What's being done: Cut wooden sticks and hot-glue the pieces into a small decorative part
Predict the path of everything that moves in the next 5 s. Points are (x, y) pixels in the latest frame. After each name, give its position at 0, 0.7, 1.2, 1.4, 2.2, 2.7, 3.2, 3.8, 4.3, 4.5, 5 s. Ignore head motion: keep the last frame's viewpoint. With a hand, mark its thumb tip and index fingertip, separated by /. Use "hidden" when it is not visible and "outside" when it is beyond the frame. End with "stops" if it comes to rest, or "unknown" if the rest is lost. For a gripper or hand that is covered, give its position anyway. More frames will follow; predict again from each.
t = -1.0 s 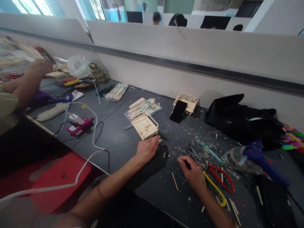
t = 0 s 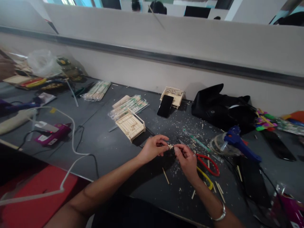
small flower-shaped wooden piece: (171, 146) (172, 148) (172, 149) (172, 148) (192, 154) (190, 157) (187, 158) stops
left hand: (171, 148)/(169, 141) (172, 150)/(170, 142) (172, 150)/(170, 142) (172, 150)/(170, 142) (167, 145)/(167, 142) (164, 140)/(163, 142) (161, 137)/(162, 138) (162, 138)/(162, 139) (163, 139)/(163, 141) (163, 140)/(163, 142) (164, 141)/(164, 143)
right hand: (175, 147)/(173, 148) (174, 147)/(174, 150) (174, 146)/(174, 151) (174, 146)/(173, 151) (194, 151)/(194, 156) (192, 155)/(190, 160) (193, 155)/(191, 159) (189, 159)/(187, 162) (189, 159)/(188, 165) stops

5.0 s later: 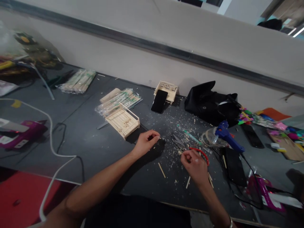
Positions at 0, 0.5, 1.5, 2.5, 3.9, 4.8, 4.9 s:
small flower-shaped wooden piece: (180, 152) (174, 150) (167, 147) stops
left hand: (159, 137)/(160, 139) (167, 147)/(167, 147) (169, 147)/(165, 147) (170, 152)/(167, 145) (168, 151)/(169, 145) stops
right hand: (184, 153)/(182, 158) (175, 151)/(179, 155) (171, 147)/(171, 143) (170, 146)/(168, 147) (170, 148)/(167, 147) (181, 144)/(179, 146) (181, 142)/(179, 147)

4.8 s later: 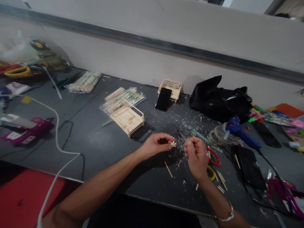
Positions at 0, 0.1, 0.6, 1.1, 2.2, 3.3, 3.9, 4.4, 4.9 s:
right hand: (188, 140)/(186, 143) (189, 139)/(186, 144) (180, 144)/(176, 142) (178, 144)/(176, 146) (178, 142)/(177, 143) (176, 145)/(174, 146) (177, 143)/(175, 144) stops

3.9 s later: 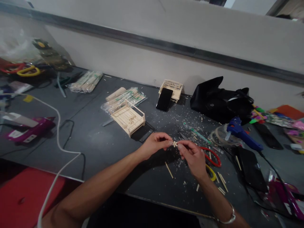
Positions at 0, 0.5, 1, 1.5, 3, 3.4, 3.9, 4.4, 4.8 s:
right hand: (178, 144)/(176, 145) (179, 142)/(179, 146) (177, 143)/(177, 147) (177, 143)/(178, 148) (177, 142)/(177, 147) (179, 143)/(178, 145) (177, 142)/(177, 148) (173, 145)/(175, 151) (174, 152)/(178, 157)

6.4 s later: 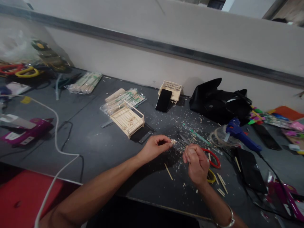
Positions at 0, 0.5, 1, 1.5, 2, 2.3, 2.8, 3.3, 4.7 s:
small flower-shaped wooden piece: (173, 142) (174, 144) (175, 146) (176, 147) (175, 145) (176, 145) (176, 145) (175, 145) (181, 142)
left hand: (174, 145)/(171, 147) (173, 146)/(172, 148) (172, 147)/(173, 150) (173, 148)/(174, 151) (176, 148)/(172, 148) (177, 149)/(173, 149) (178, 151)/(175, 140) (177, 150)/(173, 143) (162, 130)/(162, 130)
right hand: (189, 147)/(186, 158) (180, 147)/(177, 146) (180, 147)/(177, 149) (182, 149)/(179, 153) (186, 146)/(183, 146) (180, 146)/(178, 149) (178, 144)/(178, 148) (179, 143)/(176, 146) (183, 141)/(183, 145)

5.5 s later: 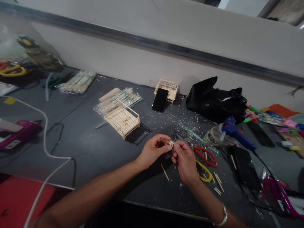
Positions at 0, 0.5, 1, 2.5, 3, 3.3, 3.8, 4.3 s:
small flower-shaped wooden piece: (171, 144) (171, 144) (170, 146) (177, 141) (179, 141) (179, 142) stops
left hand: (174, 148)/(170, 141) (173, 146)/(169, 144) (172, 147)/(169, 145) (159, 132)/(155, 138) (158, 128)/(154, 129) (161, 131)/(156, 129) (166, 139)/(165, 131) (165, 136)/(165, 134)
right hand: (175, 143)/(174, 146) (174, 143)/(173, 147) (176, 143)/(174, 145) (178, 142)/(180, 146) (181, 143)/(183, 147) (180, 143)/(182, 147) (180, 144)/(181, 147) (179, 144)/(180, 147)

